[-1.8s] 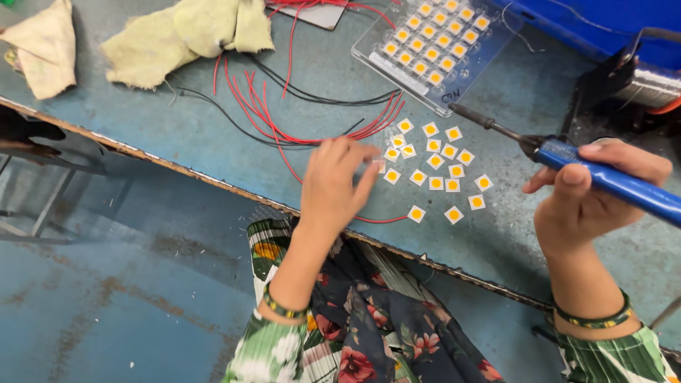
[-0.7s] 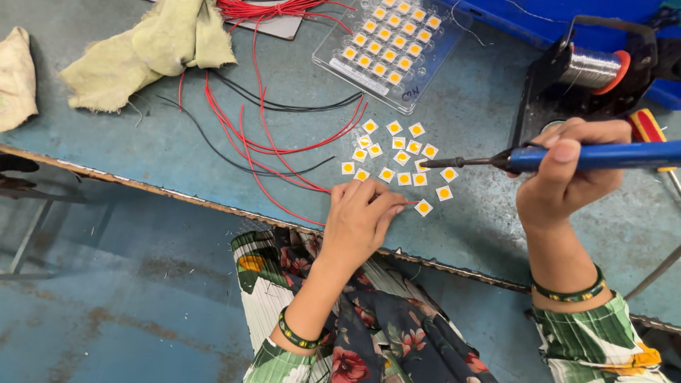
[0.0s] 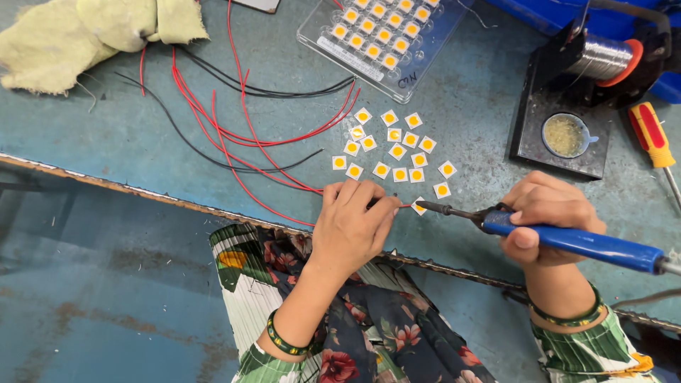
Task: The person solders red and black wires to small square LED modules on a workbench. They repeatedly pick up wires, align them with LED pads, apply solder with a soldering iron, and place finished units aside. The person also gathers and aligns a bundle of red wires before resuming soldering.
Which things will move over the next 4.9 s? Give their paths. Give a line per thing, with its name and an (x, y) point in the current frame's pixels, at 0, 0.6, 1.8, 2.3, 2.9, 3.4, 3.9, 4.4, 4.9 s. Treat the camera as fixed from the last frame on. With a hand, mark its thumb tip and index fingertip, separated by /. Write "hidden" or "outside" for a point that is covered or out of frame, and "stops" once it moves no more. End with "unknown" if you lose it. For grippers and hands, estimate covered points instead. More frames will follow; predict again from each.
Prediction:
blue soldering iron: (548, 236) (535, 239) (515, 251) (540, 238) (603, 214) (560, 196) (578, 196) (598, 198) (670, 173)
red wire: (250, 167) (254, 172) (254, 173) (255, 171) (256, 168) (274, 187) stops
red wire: (266, 144) (266, 144) (266, 144) (266, 144) (266, 144) (266, 144) (261, 150) (284, 167) (309, 184)
left hand: (395, 212)/(395, 205) (394, 214)/(395, 207) (389, 216)/(391, 208) (391, 215)/(393, 208) (403, 218)/(401, 204) (347, 115)/(337, 108) (336, 114)/(326, 108) (368, 151)/(365, 145) (431, 223)/(426, 215)
right hand: (523, 236)/(538, 210) (506, 238)/(520, 213) (479, 240)/(496, 226) (529, 237)/(555, 216) (588, 228)/(609, 189) (546, 207)/(565, 175) (570, 204)/(584, 172) (598, 208)/(609, 176) outside

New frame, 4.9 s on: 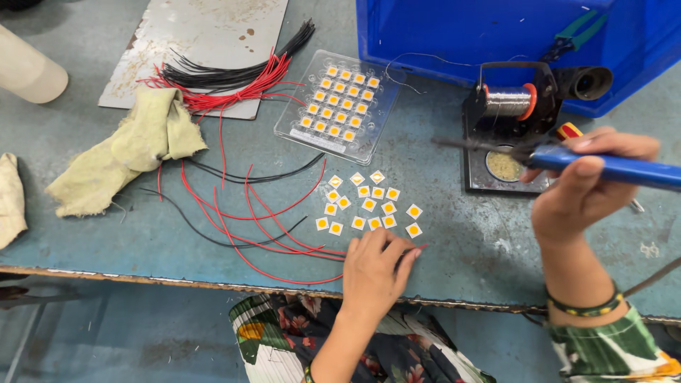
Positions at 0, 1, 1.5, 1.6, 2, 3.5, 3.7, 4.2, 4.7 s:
blue soldering iron: (580, 165) (560, 187) (551, 191) (550, 197) (522, 228) (515, 238) (515, 238) (512, 239) (508, 240)
red wire: (293, 238) (327, 236) (306, 243) (308, 244) (302, 242) (303, 233) stops
left hand: (415, 251)/(409, 245) (435, 252)/(427, 247) (399, 242)/(393, 238) (403, 251)/(397, 245) (401, 245)/(395, 240) stops
right hand: (588, 171)/(593, 145) (555, 191)/(556, 165) (553, 186)/(551, 179) (550, 188)/(546, 185) (505, 222)/(511, 212) (494, 231)/(503, 221) (494, 233)/(503, 223) (492, 234)/(502, 222) (485, 235)/(495, 223)

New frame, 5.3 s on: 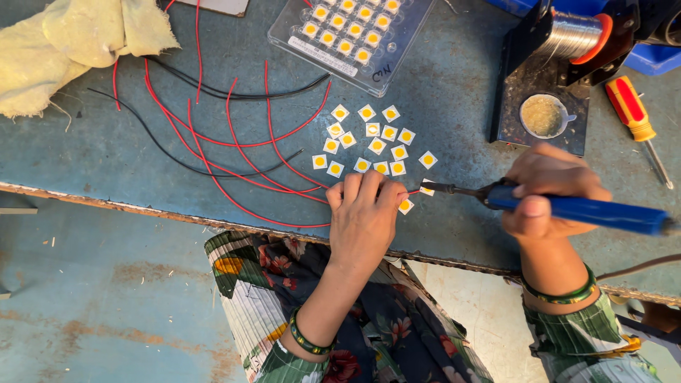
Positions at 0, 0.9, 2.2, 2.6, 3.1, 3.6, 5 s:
blue soldering iron: (551, 206) (588, 163) (555, 156) (572, 161) (584, 165) (563, 161) (530, 164)
red wire: (298, 173) (299, 176) (318, 195) stops
red wire: (238, 145) (238, 145) (238, 145) (247, 147) (288, 150) stops
left hand: (406, 195)/(399, 194) (406, 207)/(404, 204) (286, 150)/(276, 141) (321, 99)/(307, 88) (399, 163)/(401, 155) (398, 164)/(402, 160) (395, 168)/(406, 161)
right hand: (536, 201)/(542, 185) (628, 178)/(615, 150) (586, 166)/(573, 145) (589, 170)/(581, 146) (614, 168)/(600, 146) (564, 150)/(558, 149) (519, 145)/(521, 152)

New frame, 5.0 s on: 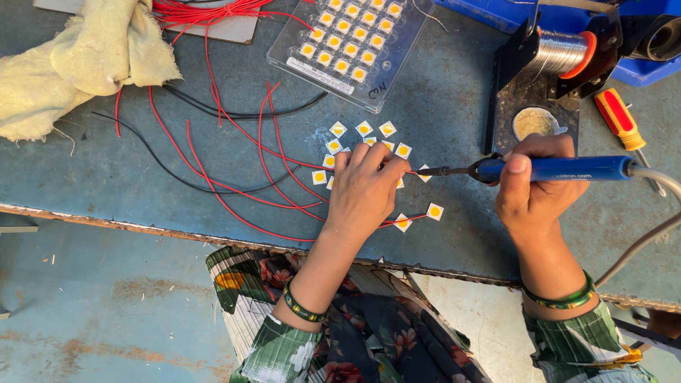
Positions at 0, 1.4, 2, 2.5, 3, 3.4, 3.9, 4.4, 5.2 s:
blue soldering iron: (527, 170) (562, 168) (575, 156) (557, 153) (542, 141) (544, 150) (545, 160) (550, 162) (538, 115)
red wire: (287, 159) (291, 160) (286, 170) (340, 195) stops
red wire: (264, 166) (264, 166) (264, 166) (264, 166) (204, 181) (201, 176) (220, 186) (251, 189) (218, 195)
left hand: (394, 177)/(406, 170) (398, 175)/(405, 169) (391, 193)/(396, 188) (321, 197)/(320, 183) (281, 210)/(277, 197) (299, 205)/(295, 201) (326, 190)/(319, 183) (360, 184)/(361, 173) (322, 170)/(323, 164)
right hand: (515, 152)/(518, 159) (561, 163)/(560, 150) (595, 167)/(596, 142) (589, 161)/(575, 142) (581, 153)/(559, 142) (575, 157)/(567, 141) (560, 169)/(565, 142) (559, 173)/(563, 144) (557, 93)/(534, 109)

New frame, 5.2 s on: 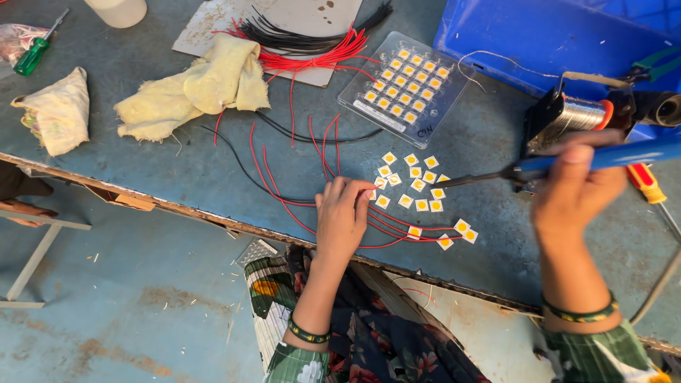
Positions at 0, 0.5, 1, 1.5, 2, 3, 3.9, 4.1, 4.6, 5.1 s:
blue soldering iron: (564, 163) (508, 166) (509, 173) (508, 177) (487, 182) (464, 192) (453, 195) (443, 201) (468, 197) (449, 199)
left hand: (371, 192)/(371, 187) (373, 209)/(370, 203) (373, 203)/(373, 197) (377, 217)/(377, 214) (368, 207)/(367, 202) stops
right hand: (579, 145)/(560, 158) (500, 155)/(495, 162) (502, 161)/(498, 167) (500, 167)/(498, 168) (478, 172)/(480, 174) (443, 186)/(454, 183) (431, 187)/(444, 185) (417, 196)/(435, 191) (447, 193)/(461, 182) (425, 191)/(442, 189)

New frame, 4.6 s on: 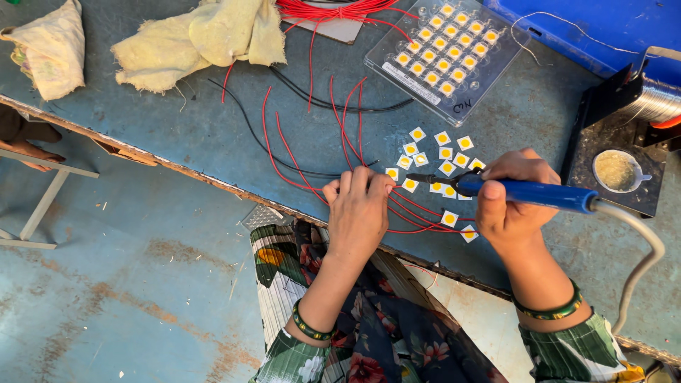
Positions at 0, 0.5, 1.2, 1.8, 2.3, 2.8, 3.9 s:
blue soldering iron: (505, 190) (483, 191) (520, 186) (605, 160) (641, 150) (630, 147) outside
red wire with LED module: (319, 196) (319, 196) (319, 196) (319, 196) (319, 196) (332, 182) outside
red wire: (399, 214) (399, 214) (399, 214) (399, 214) (399, 214) (325, 162) outside
red wire: (399, 203) (399, 203) (399, 203) (399, 203) (399, 203) (360, 168) outside
red wire: (402, 197) (402, 197) (402, 197) (402, 197) (402, 197) (366, 162) outside
red wire: (296, 184) (296, 185) (297, 185) (302, 185) (338, 175) (324, 162) outside
left hand: (389, 186)/(389, 184) (389, 185)/(389, 185) (388, 186)/(388, 183) (390, 187)/(391, 183) (460, 231)/(463, 199) (396, 212)/(398, 208) outside
right hand: (483, 184)/(499, 172) (457, 179)/(476, 177) (508, 182)/(516, 168) (635, 153)/(604, 149) outside/(658, 144) outside/(653, 143) outside

